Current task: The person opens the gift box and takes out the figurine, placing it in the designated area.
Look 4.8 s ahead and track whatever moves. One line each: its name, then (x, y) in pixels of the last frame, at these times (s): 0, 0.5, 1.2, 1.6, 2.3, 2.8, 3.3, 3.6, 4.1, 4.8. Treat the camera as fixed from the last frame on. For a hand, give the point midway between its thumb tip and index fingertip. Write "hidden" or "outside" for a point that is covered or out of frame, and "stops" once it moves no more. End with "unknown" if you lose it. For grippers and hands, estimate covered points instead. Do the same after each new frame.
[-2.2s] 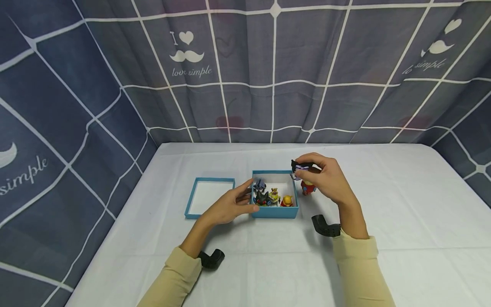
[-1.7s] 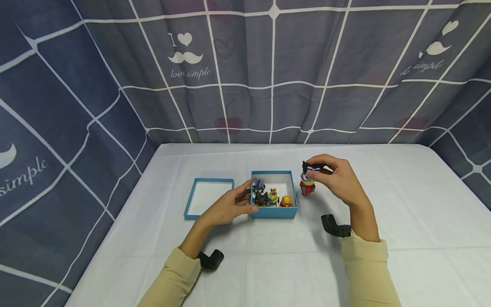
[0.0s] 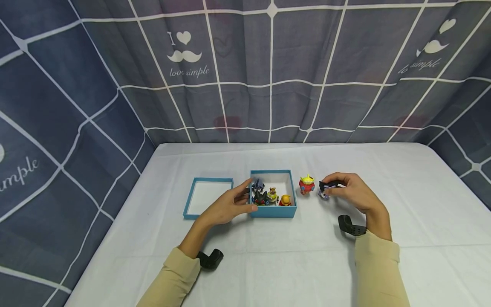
right hand: (324, 189) (323, 188) (324, 183) (331, 168) (287, 173) (263, 179) (255, 180) (254, 181) (252, 183) (252, 186)

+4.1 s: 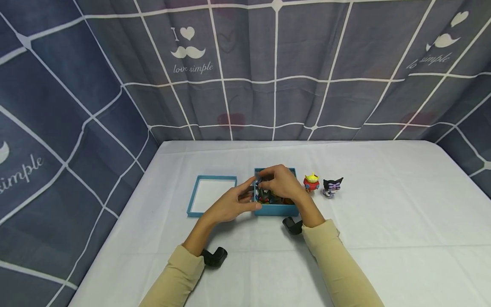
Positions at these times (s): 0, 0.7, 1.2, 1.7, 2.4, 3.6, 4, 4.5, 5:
blue-grey animal figurine: (260, 182) (260, 183) (260, 183) (260, 183) (261, 183) (267, 177) (274, 176) (290, 177) (300, 174)
right hand: (256, 181) (256, 184) (257, 183) (257, 183) (257, 180) (262, 176) (270, 174) (287, 177) (299, 174)

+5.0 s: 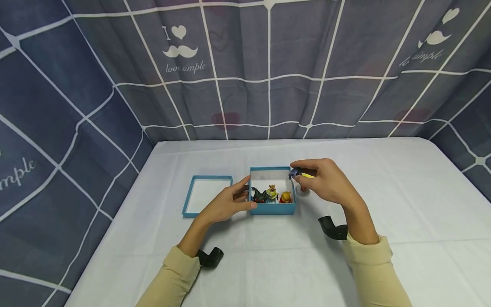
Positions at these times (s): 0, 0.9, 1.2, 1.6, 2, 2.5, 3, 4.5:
blue-grey animal figurine: (295, 173) (318, 173) (331, 173) (346, 178) (347, 182) (344, 186) (345, 198) (341, 188)
right hand: (293, 172) (316, 170) (330, 172) (346, 176) (347, 180) (343, 184) (343, 185) (339, 186)

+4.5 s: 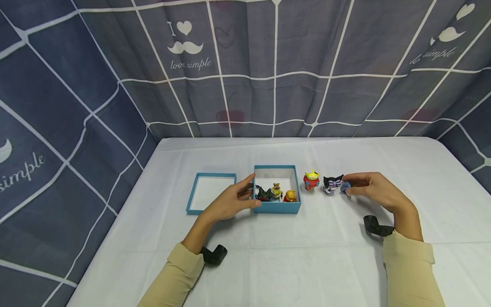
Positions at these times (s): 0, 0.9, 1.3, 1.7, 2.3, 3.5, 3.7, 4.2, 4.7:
right hand: (344, 186) (349, 181) (360, 171) (350, 169) (295, 179) (271, 185) stops

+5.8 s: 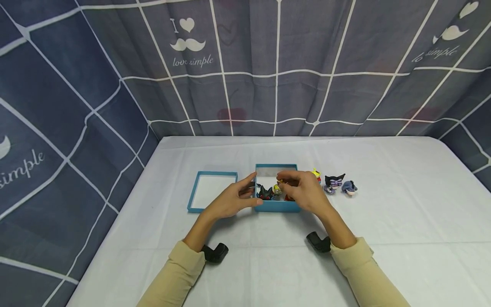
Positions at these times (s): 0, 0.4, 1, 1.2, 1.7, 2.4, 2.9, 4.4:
figurine in yellow-green outfit: (278, 188) (280, 184) (298, 184) (303, 183) (312, 189) (313, 197) stops
right hand: (277, 182) (281, 178) (300, 178) (306, 177) (314, 185) (313, 192) (311, 194) (308, 191)

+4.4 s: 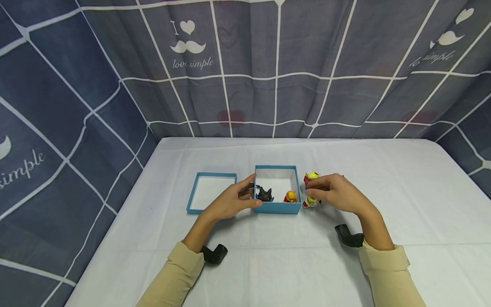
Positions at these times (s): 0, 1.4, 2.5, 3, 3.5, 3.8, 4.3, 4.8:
right hand: (306, 193) (310, 196) (292, 189) (287, 191) (289, 190) (289, 192) stops

